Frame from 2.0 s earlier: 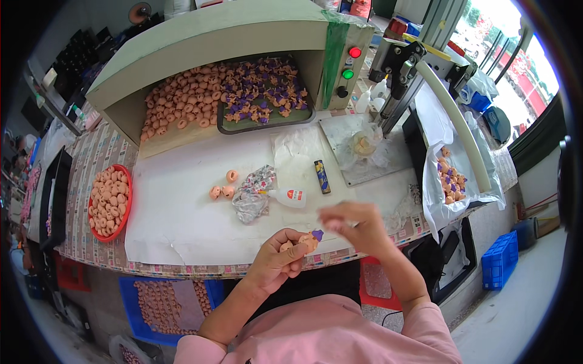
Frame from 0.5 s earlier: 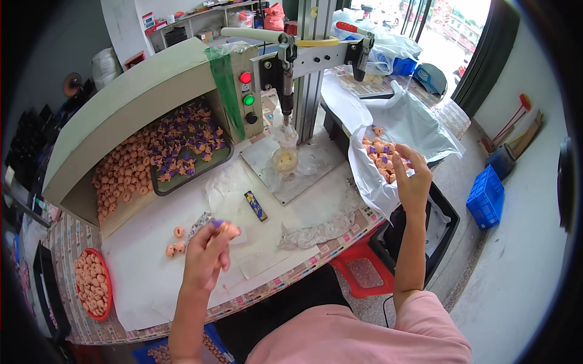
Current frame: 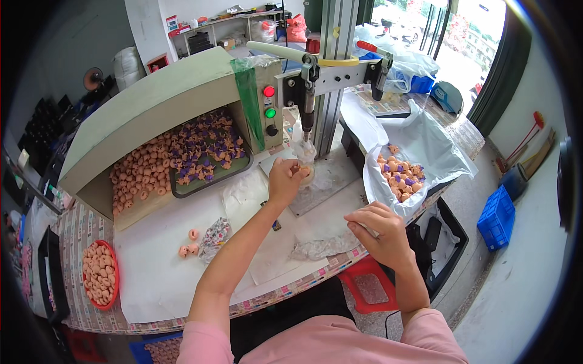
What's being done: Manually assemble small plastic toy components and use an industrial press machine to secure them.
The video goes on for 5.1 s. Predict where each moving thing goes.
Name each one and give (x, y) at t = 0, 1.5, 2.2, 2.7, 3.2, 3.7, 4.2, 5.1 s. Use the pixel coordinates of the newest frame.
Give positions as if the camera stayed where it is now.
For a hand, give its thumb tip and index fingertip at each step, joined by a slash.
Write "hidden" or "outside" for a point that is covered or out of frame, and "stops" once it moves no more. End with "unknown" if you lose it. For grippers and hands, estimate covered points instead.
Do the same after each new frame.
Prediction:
white glue bottle: hidden (233, 247) (282, 276) (278, 282) (278, 279) (287, 282) (263, 266) (230, 242)
peach doll head: hidden (216, 282) (232, 286) (237, 286) (236, 285) (238, 285) (239, 283) (208, 290)
peach doll head: hidden hidden (228, 308) (232, 307) (232, 306) (232, 307) (234, 306) (207, 310)
left hand: (309, 170)/(301, 166) (213, 283)/(221, 271) (224, 289)/(234, 279) (224, 285)/(239, 278) (223, 284)/(238, 279) (231, 289)/(235, 276) (233, 288)/(236, 275) (194, 289)/(208, 281)
right hand: (356, 225)/(353, 218) (239, 245)/(237, 229) (261, 288)/(268, 270) (256, 293)/(266, 275) (256, 290)/(266, 273) (262, 292)/(273, 276) unknown

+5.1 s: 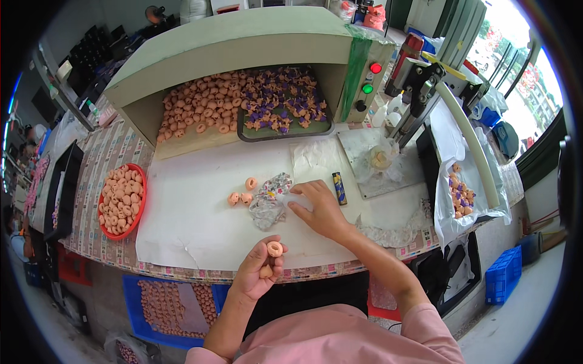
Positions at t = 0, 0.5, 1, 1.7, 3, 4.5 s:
peach doll head: (274, 248) (269, 254) (285, 247) (319, 261) (293, 251) (396, 157)
peach doll head: (265, 271) (254, 278) (269, 273) hidden (281, 274) hidden
purple and peach doll body: hidden (280, 121) (300, 223) (331, 260) (293, 241) (401, 153)
left hand: (258, 244)/(276, 238) (248, 252)/(263, 244) (274, 253)/(283, 239) (316, 260)/(322, 257) (292, 254)/(297, 242) (404, 161)/(399, 151)
right hand: (296, 201)/(296, 189) (281, 128)/(277, 122) (307, 236)/(299, 226) (347, 262)/(334, 261) (416, 158)/(417, 155) (476, 109)/(486, 93)

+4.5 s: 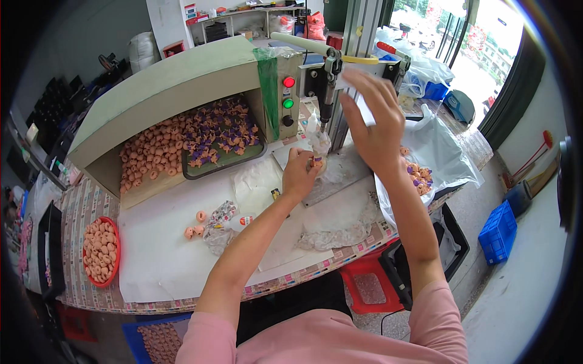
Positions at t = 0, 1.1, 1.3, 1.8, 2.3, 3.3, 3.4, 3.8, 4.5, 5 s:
white glue bottle: (240, 222) (240, 222) (239, 230) (287, 257) (289, 266) (294, 272) (294, 273) (298, 267) (246, 226) (246, 226)
peach doll head: hidden (237, 276) (223, 278) (230, 269) (237, 268) (238, 268) (239, 268) (239, 267) (225, 268) (224, 275)
left hand: (320, 167)/(313, 159) (236, 276)/(239, 264) (217, 279)/(225, 269) (222, 273)/(227, 261) (233, 271)/(236, 259) (239, 276)/(232, 264) (240, 276)/(233, 265) (240, 276)/(233, 264) (224, 278)/(219, 263) (223, 282)/(219, 269)
right hand: (347, 95)/(350, 73) (249, 228)/(244, 213) (234, 237)/(231, 221) (263, 269)/(267, 254) (261, 277)/(270, 261) (264, 282)/(274, 266) (263, 282)/(273, 266) (269, 276)/(278, 262) (221, 192)/(217, 185) (223, 156)/(221, 153)

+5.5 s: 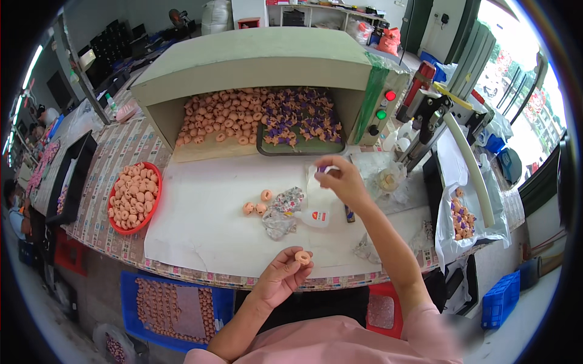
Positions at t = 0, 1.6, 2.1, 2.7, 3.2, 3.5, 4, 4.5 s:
cream press lever: hidden (499, 101) (419, 63) (419, 63) (419, 63) (419, 63) (485, 138) (473, 161)
peach doll head: (302, 258) (338, 260) (317, 257) (360, 215) (401, 175) (404, 177) (396, 174) (391, 176)
purple and peach doll body: (322, 169) (349, 251) (325, 246) (367, 204) (399, 183) (412, 173) hidden hidden
left hand: (296, 263)/(299, 249) (341, 256)/(346, 251) (320, 256)/(325, 249) (371, 213)/(370, 208) (408, 176)/(403, 168) (408, 179)/(408, 169) (398, 182)/(397, 167) (281, 202)/(280, 179)
right hand: (318, 177)/(317, 168) (470, 122)/(472, 108) (416, 174)/(419, 167) (475, 203)/(479, 196) (461, 208)/(461, 201) (473, 124)/(481, 110) (528, 159)/(517, 139) (403, 228)/(403, 216)

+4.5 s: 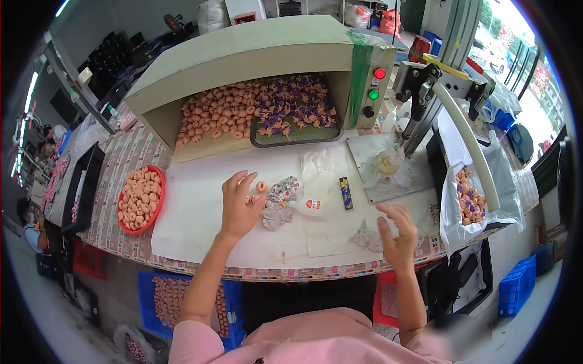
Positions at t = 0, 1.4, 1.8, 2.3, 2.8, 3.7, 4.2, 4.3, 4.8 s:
white glue bottle: (309, 207) (353, 249) (353, 252) (351, 251) (356, 257) (360, 249) (301, 200) (307, 197) (307, 197)
bunch of peach doll heads: (256, 194) hidden (299, 248) (299, 249) (298, 249) (297, 248) (255, 255) stops
peach doll head: hidden (303, 238) (310, 237) (309, 238) (310, 239) (309, 239) (251, 227) (249, 230) (241, 228)
left hand: (261, 197)/(256, 175) (303, 244)/(306, 229) (310, 242)/(312, 231) (311, 243)/(312, 232) (313, 247)/(312, 233) (311, 247)/(310, 232) (244, 230)/(256, 221) (238, 232)/(252, 223) (233, 233)/(248, 224)
right hand: (387, 216)/(386, 204) (337, 250)/(351, 233) (336, 252)/(350, 236) (337, 251)/(349, 237) (340, 255)/(355, 241) (346, 248)/(358, 235) (292, 200)/(295, 187) (289, 184)/(290, 173) (290, 113)/(296, 100)

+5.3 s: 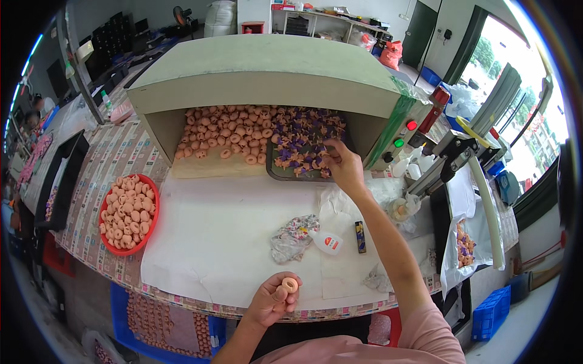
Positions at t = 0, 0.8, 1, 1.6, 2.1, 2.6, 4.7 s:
cream press lever: (489, 209) (489, 209) (489, 209) (489, 209) (521, 148) (459, 108) (513, 193)
bunch of peach doll heads: (280, 305) (320, 306) (326, 307) (337, 303) hidden hidden hidden
peach doll head: (290, 285) (339, 301) (347, 303) (358, 299) (364, 298) (355, 288) (431, 213)
purple and peach doll body: (327, 157) (347, 293) (354, 296) (360, 291) (360, 290) (341, 278) hidden
left hand: (283, 290)/(294, 278) (335, 304)/(333, 289) (344, 307)/(340, 293) (352, 298)/(349, 293) (353, 297)/(356, 290) (342, 292)/(344, 281) (423, 216)/(422, 206)
right hand: (327, 156)/(328, 145) (349, 298)/(348, 291) (355, 300)/(356, 294) (363, 294)/(362, 291) (510, 166)/(514, 153) (440, 215)/(444, 208) (543, 211)/(534, 203)

